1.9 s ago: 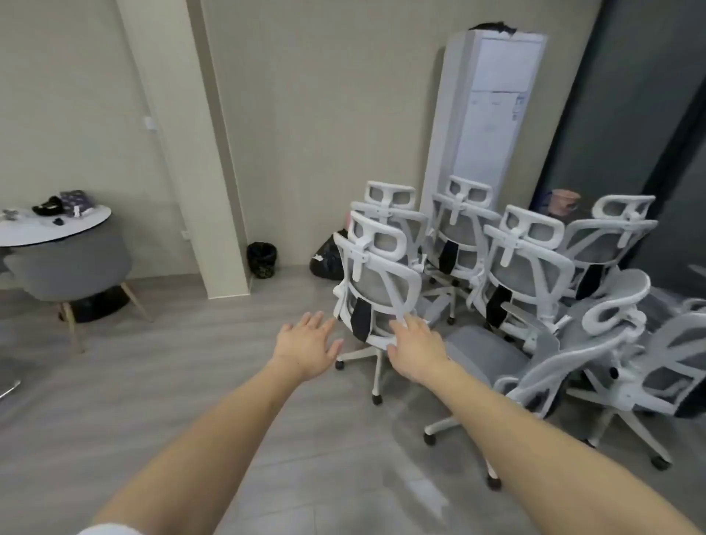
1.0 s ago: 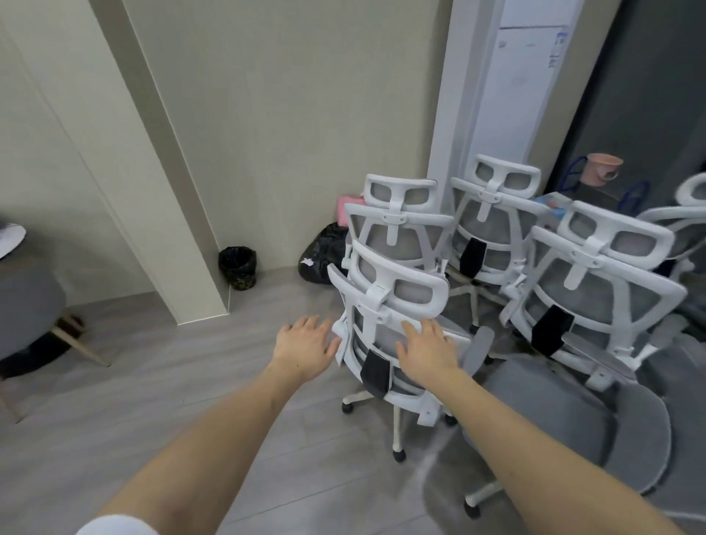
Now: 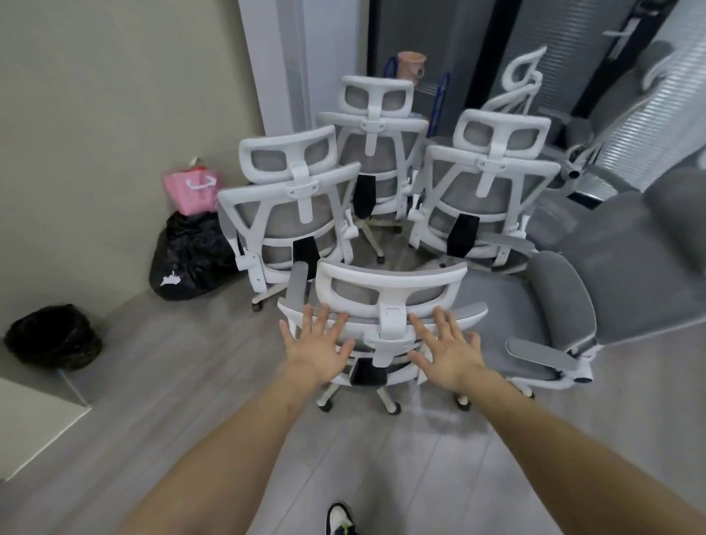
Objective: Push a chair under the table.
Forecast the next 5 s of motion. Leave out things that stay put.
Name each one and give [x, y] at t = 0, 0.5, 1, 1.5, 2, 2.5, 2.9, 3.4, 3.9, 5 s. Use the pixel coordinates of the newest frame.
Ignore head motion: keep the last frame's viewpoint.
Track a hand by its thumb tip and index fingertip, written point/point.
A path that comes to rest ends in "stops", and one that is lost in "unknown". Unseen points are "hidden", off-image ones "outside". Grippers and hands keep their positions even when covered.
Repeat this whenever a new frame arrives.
white office chair with grey mesh: [381, 340] [378, 383] [392, 460] outside outside outside outside hidden hidden hidden
left hand: [351, 335]/[342, 308] [351, 423]/[342, 384] outside/[349, 532] outside outside unknown
right hand: [411, 347]/[413, 310] [421, 439]/[426, 394] outside outside outside unknown

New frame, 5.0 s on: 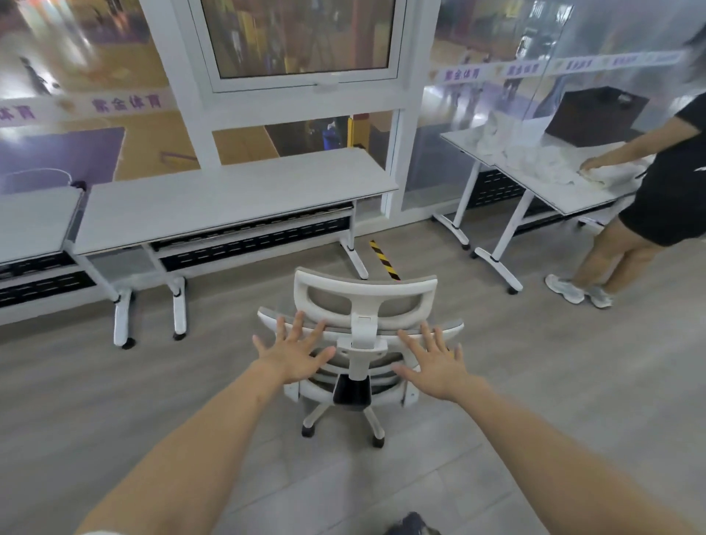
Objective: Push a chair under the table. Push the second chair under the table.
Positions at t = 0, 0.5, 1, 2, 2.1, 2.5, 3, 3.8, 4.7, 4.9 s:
white office chair with grey mesh: [357, 353] [377, 257] [380, 241] hidden hidden hidden hidden hidden hidden hidden
left hand: [335, 349]/[325, 322] [360, 251]/[349, 236] [367, 248]/[354, 226] outside outside unknown
right hand: [394, 361]/[401, 329] [404, 257]/[407, 241] [410, 244]/[410, 231] outside unknown

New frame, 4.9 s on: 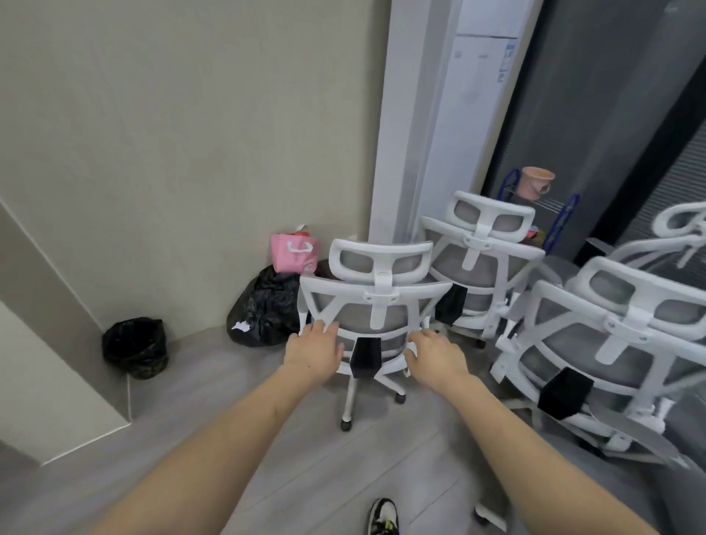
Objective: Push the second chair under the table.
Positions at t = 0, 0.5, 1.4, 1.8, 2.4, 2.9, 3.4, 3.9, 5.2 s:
white office chair with grey mesh: [373, 320] [371, 323] [363, 350] [347, 404] outside outside hidden hidden hidden
left hand: [340, 343]/[332, 325] [356, 289]/[350, 271] [331, 330]/[326, 308] [286, 405]/[291, 367] outside outside unknown
right hand: [409, 348]/[409, 339] [407, 297]/[407, 281] [374, 343]/[390, 314] [344, 425]/[368, 383] outside unknown

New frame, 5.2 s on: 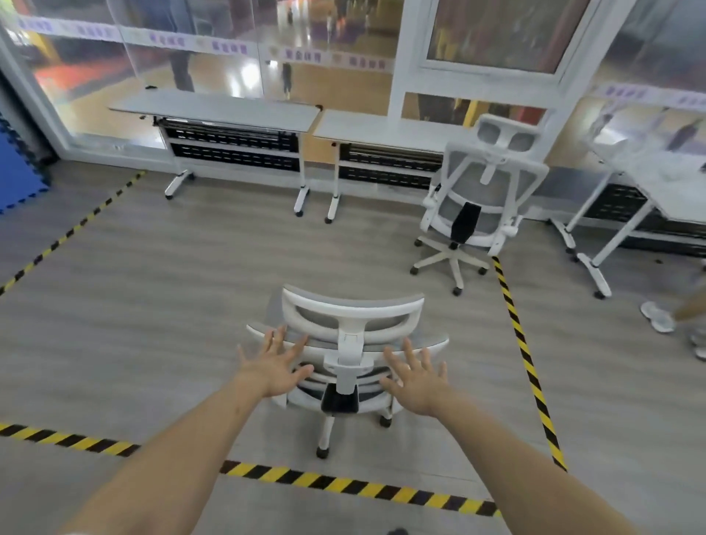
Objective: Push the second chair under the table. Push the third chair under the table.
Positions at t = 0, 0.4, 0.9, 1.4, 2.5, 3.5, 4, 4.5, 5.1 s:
white office chair with grey mesh: [346, 362] [366, 265] [373, 197] [372, 159] [361, 220] stops
left hand: [316, 365]/[305, 335] [343, 266]/[335, 246] [356, 193]/[348, 181] [358, 155]/[352, 146] [306, 180]/[296, 180] outside outside unknown
right hand: [382, 378]/[386, 348] [391, 275]/[397, 253] [392, 202]/[395, 188] [390, 165]/[392, 151] [328, 173]/[325, 174] outside outside outside unknown

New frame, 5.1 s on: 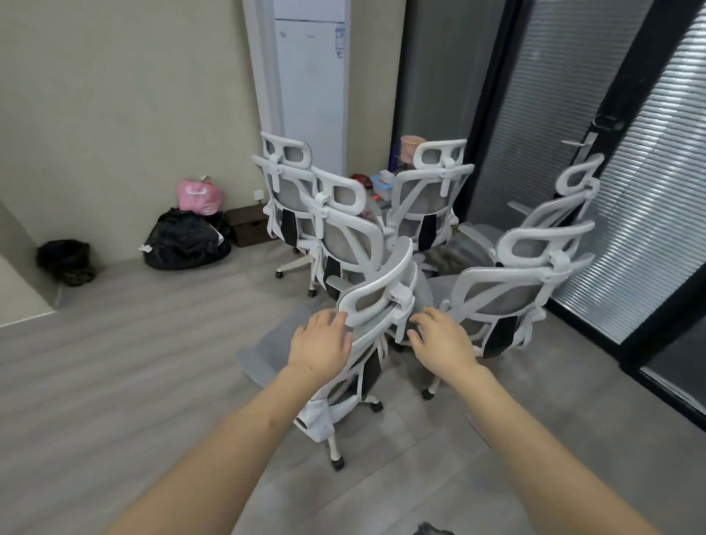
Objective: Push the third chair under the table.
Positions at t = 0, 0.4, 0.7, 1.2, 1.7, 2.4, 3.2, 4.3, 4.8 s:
white office chair with grey mesh: [353, 347] [351, 348] [346, 354] [344, 359] [349, 373] [318, 493] outside hidden hidden
left hand: [347, 331]/[342, 318] [384, 329]/[372, 316] [404, 336]/[381, 322] [402, 331]/[376, 323] [421, 364]/[388, 357] outside outside unknown
right hand: [412, 328]/[412, 320] [421, 302]/[417, 294] [425, 309]/[412, 288] [425, 307]/[408, 287] [441, 337]/[420, 311] [436, 480]/[400, 447] outside unknown

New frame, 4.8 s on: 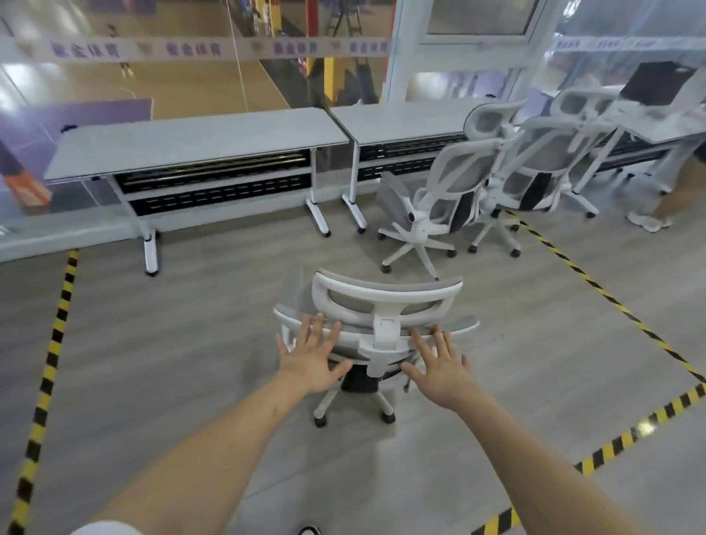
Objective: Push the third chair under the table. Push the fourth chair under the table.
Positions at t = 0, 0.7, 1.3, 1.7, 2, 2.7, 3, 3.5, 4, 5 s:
white office chair with grey mesh: [372, 344] [334, 208] [311, 157] [300, 148] [295, 141] [322, 170] hidden hidden hidden hidden
left hand: [350, 361]/[336, 322] [316, 229]/[303, 207] [297, 177]/[289, 162] [288, 166]/[281, 154] [291, 154]/[285, 150] [454, 249]/[457, 246] [590, 513]/[600, 499] unknown
right hand: [404, 361]/[415, 329] [357, 223]/[360, 207] [331, 173]/[334, 161] [320, 166]/[325, 155] [327, 156]/[334, 158] [481, 289]/[492, 295] outside unknown

